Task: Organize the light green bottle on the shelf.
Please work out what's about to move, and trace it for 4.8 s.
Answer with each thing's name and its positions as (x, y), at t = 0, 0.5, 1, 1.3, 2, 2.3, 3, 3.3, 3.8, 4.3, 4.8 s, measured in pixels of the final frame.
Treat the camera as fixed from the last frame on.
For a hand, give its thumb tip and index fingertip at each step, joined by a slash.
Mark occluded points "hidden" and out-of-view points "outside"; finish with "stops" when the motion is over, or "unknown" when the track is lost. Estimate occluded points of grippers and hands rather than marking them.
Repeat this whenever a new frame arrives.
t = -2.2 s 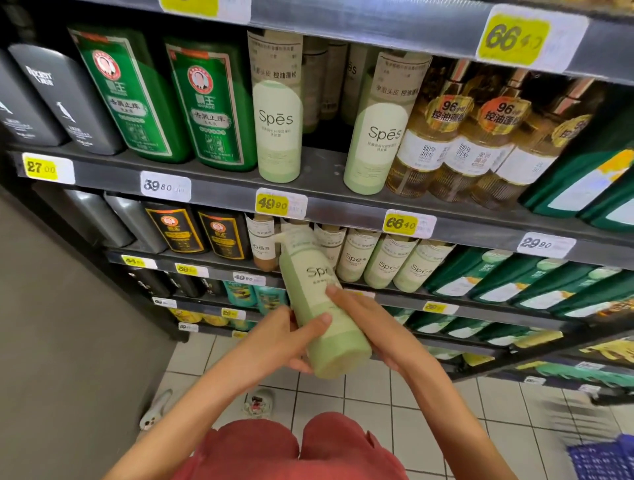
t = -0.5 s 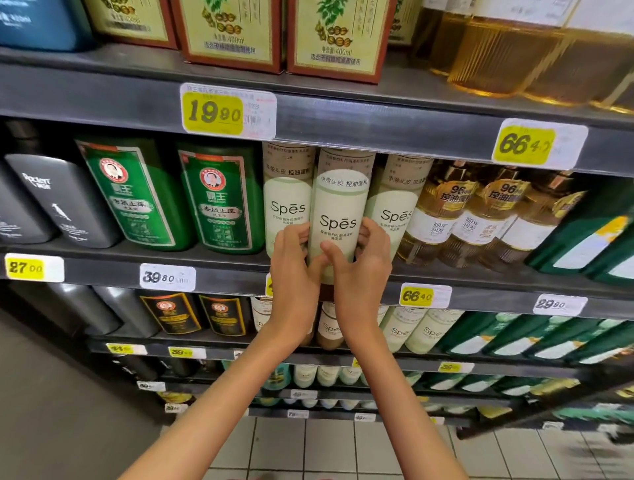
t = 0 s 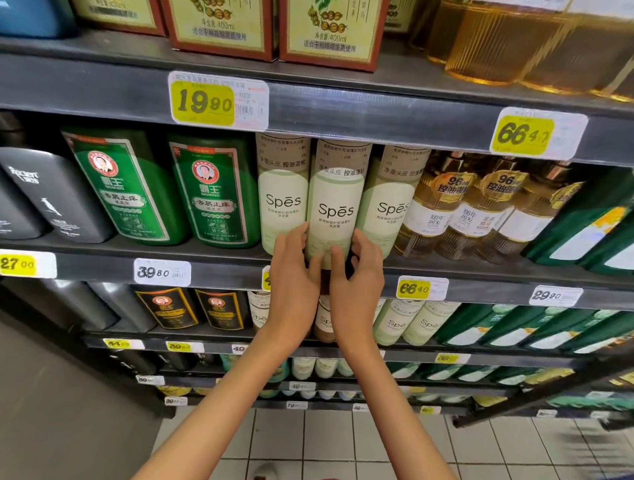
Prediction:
light green Spes pump bottle: (283, 195) (283, 195) (283, 195) (283, 195) (274, 197) (274, 207) (305, 283) (289, 328) (293, 328) (275, 349) (271, 365)
left hand: (318, 252)/(310, 221) (311, 252)/(309, 227) (287, 249)/(288, 222) (243, 237)/(242, 214) (217, 240)/(216, 214) (221, 247)/(221, 218) (311, 364)/(285, 308) (285, 435)/(313, 369) (307, 405)/(269, 365) (235, 396)/(278, 376) (260, 409)/(286, 375)
right hand: (333, 246)/(353, 226) (335, 251)/(346, 230) (322, 232)/(333, 203) (281, 173)/(304, 161) (260, 161)/(285, 164) (247, 194)/(292, 156) (281, 248)/(303, 229) (302, 292)/(264, 275) (264, 300)/(286, 290) (291, 307)/(265, 301) (260, 337)/(246, 347)

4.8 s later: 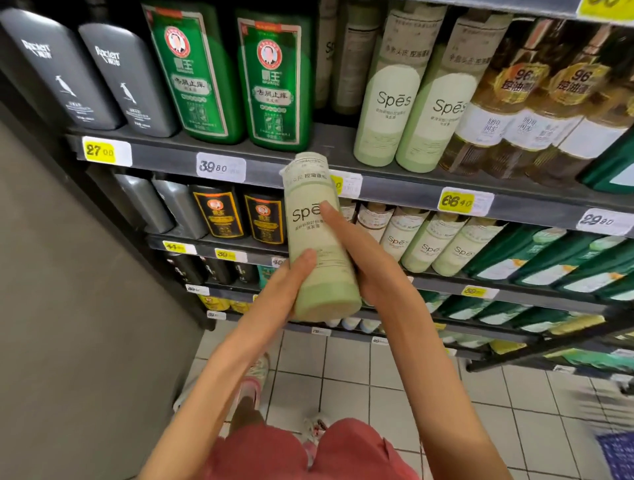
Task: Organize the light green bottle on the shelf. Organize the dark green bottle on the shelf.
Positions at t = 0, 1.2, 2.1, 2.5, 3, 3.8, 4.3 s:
light green Spes pump bottle: (320, 240) (319, 311) (342, 107) (335, 100) (336, 93) (341, 89) (342, 75)
left hand: (316, 256)/(333, 250) (315, 293)/(336, 300) (337, 139)/(330, 107) (318, 129)/(302, 94) (323, 137)/(310, 122) (316, 147)/(314, 125) (230, 132)/(233, 119)
right hand: (314, 208)/(300, 223) (308, 270)/(315, 297) (328, 119)/(337, 112) (322, 114)/(347, 94) (332, 132)/(355, 116) (334, 142)/(350, 127) (278, 60)/(300, 28)

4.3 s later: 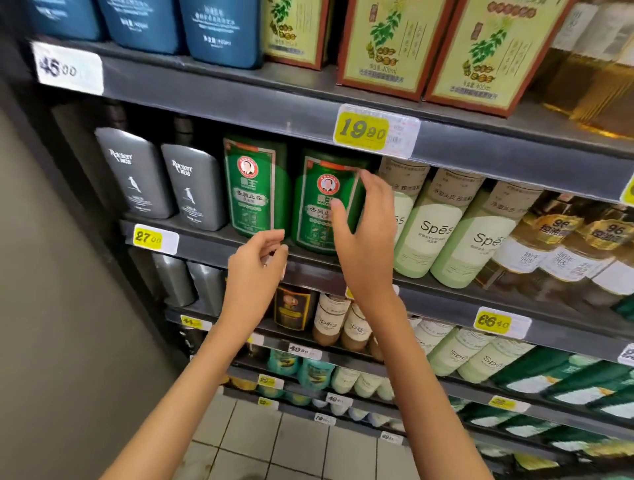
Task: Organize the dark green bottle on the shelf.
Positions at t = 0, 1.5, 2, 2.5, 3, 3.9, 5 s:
dark green Bawang pump bottle: (325, 203) (324, 206) (327, 212) (323, 276) (323, 333) (327, 349) (315, 365)
left hand: (281, 243)/(284, 230) (244, 248)/(249, 233) (242, 249)/(248, 233) (305, 312)/(302, 289) (300, 370)/(305, 326) (308, 363)/(312, 338) (310, 404)/(314, 365)
right hand: (340, 197)/(361, 172) (300, 188)/(345, 188) (298, 165)/(344, 171) (327, 214)/(335, 222) (337, 289)/(338, 279) (338, 314)/(327, 311) (322, 359)/(333, 334)

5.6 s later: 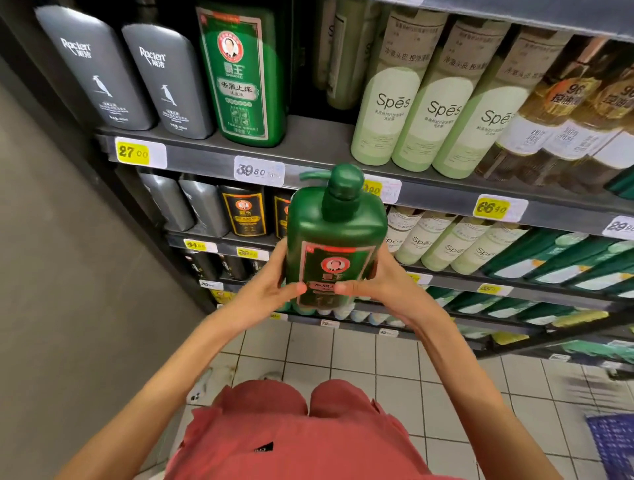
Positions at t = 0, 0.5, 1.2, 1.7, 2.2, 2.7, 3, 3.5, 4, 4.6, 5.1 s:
dark green Bawang pump bottle: (333, 247) (328, 256) (311, 291) (324, 176) (324, 112) (319, 98) (319, 95) (323, 90) (324, 89) stops
left hand: (316, 284)/(310, 240) (308, 294)/(312, 248) (286, 272)/(310, 287) (304, 192)/(314, 170) (295, 133)/(302, 107) (290, 118)/(292, 85) (289, 119)/(287, 81) (294, 112)/(285, 80) (312, 140)/(287, 119) (294, 140)/(285, 114) (215, 131)/(213, 115)
right hand: (331, 290)/(342, 231) (333, 281)/(335, 229) (312, 260)/(305, 277) (331, 180)/(341, 150) (334, 118)/(356, 81) (330, 104)/(358, 68) (333, 104)/(371, 64) (338, 103)/(375, 67) (332, 133)/(359, 113) (335, 148)/(354, 128) (249, 53)/(269, 21)

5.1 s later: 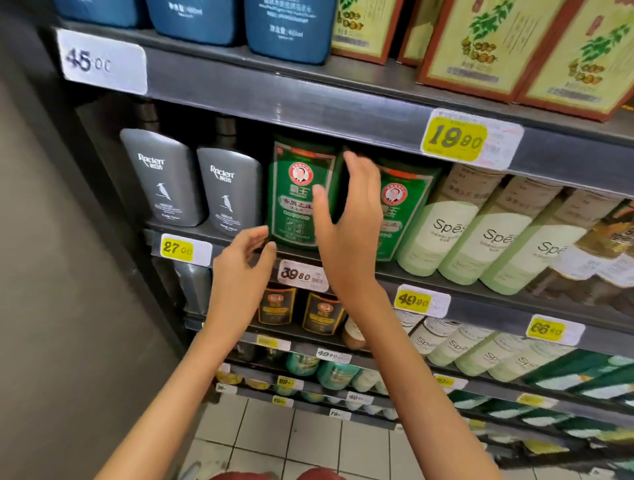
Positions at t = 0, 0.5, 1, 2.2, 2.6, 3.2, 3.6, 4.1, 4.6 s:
dark green Bawang pump bottle: (301, 194) (300, 194) (298, 198) (315, 204) (309, 228) (296, 356) (319, 363) (309, 356) (326, 364)
left hand: (270, 242)/(269, 225) (244, 238)/(245, 219) (230, 253)/(231, 234) (200, 269)/(207, 253) (239, 285)/(247, 271) (267, 371)/(293, 342) (300, 393)/(306, 331) (259, 407)/(311, 380) (305, 415)/(302, 346)
right hand: (323, 186)/(344, 159) (288, 159)/(319, 171) (282, 163)/(312, 175) (269, 200)/(339, 198) (270, 232)/(322, 223) (312, 347)/(319, 336) (320, 335)/(330, 321) (363, 324)/(347, 324) (316, 340)/(349, 314)

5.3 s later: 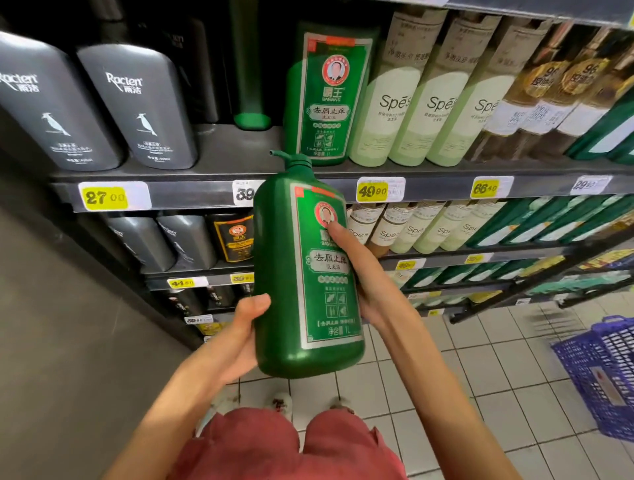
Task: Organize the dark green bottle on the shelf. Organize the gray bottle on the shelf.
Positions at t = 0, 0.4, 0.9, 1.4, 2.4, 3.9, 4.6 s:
dark green Bawang pump bottle: (308, 272) (288, 291) (281, 275) (288, 300) (237, 132) (233, 91) (229, 77)
left hand: (272, 317)/(315, 296) (289, 305)/(287, 276) (280, 331)/(269, 276) (222, 278)/(242, 264) (234, 184)/(216, 122) (234, 139)/(203, 120) (120, 164)/(118, 145)
right hand: (316, 235)/(296, 241) (293, 275)/(291, 262) (290, 325)/(299, 260) (294, 253)/(279, 278) (248, 158)/(267, 100) (260, 141)/(282, 122) (165, 104)/(174, 73)

